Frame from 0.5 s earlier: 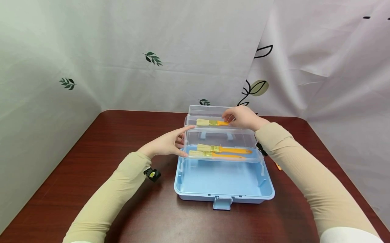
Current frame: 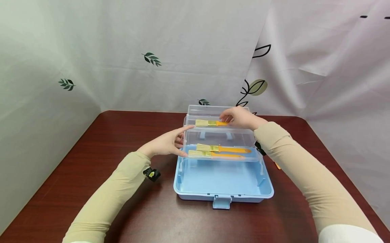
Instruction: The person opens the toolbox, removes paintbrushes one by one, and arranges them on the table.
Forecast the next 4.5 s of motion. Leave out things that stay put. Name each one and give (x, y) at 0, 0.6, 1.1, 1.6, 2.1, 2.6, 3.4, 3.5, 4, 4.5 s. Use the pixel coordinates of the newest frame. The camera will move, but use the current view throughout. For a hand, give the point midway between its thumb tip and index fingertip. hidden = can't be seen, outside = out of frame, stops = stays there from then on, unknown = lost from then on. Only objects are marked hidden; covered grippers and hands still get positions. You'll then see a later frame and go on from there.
orange-handled paintbrush: (219, 124) (219, 125) (219, 126) (218, 124) (218, 122) (217, 115) (216, 103) (214, 106) (213, 114) (219, 121)
right hand: (222, 122) (222, 126) (222, 127) (223, 126) (221, 125) (218, 118) (214, 106) (211, 108) (210, 118) (216, 124)

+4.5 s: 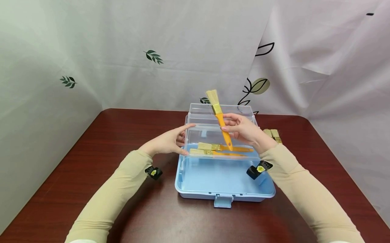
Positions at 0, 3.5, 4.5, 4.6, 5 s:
orange-handled paintbrush: (221, 119) (295, 147) (291, 146) stops
right hand: (218, 123) (296, 148) (292, 148) stops

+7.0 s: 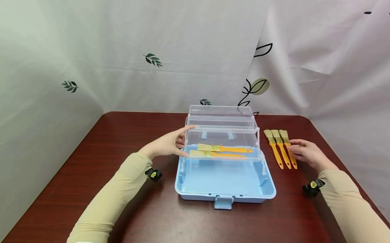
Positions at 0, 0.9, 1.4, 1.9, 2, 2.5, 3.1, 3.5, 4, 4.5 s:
right hand: (288, 145) (276, 145) (268, 141) (254, 139) (250, 139) (236, 141) (226, 146) stops

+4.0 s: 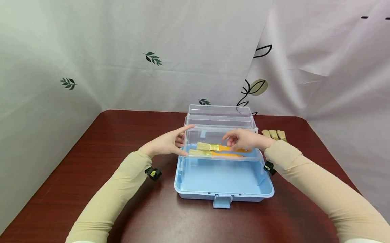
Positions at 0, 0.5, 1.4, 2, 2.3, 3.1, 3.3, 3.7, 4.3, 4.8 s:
orange-handled paintbrush: (223, 148) (223, 148) (225, 147) (225, 147) (224, 146) (227, 143) (227, 141) (229, 138) (239, 137) (246, 142)
right hand: (224, 147) (224, 147) (225, 149) (224, 149) (222, 148) (224, 144) (225, 142) (228, 139) (236, 138) (245, 143)

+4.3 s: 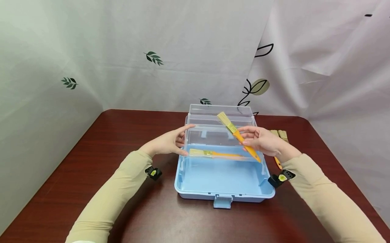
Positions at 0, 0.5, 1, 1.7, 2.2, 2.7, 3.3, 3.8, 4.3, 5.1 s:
orange-handled paintbrush: (239, 137) (248, 142) (255, 146) (270, 148) (281, 149) (294, 147) stops
right hand: (237, 138) (245, 144) (252, 146) (271, 149) (284, 150) (293, 146) (298, 148) stops

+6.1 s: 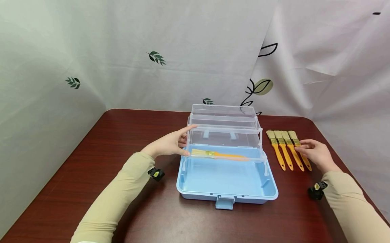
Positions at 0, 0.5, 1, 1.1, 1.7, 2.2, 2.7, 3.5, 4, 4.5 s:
right hand: (298, 146) (285, 146) (274, 150) (272, 150) (268, 145) (257, 138) (236, 136) (219, 150) (219, 151) (219, 153)

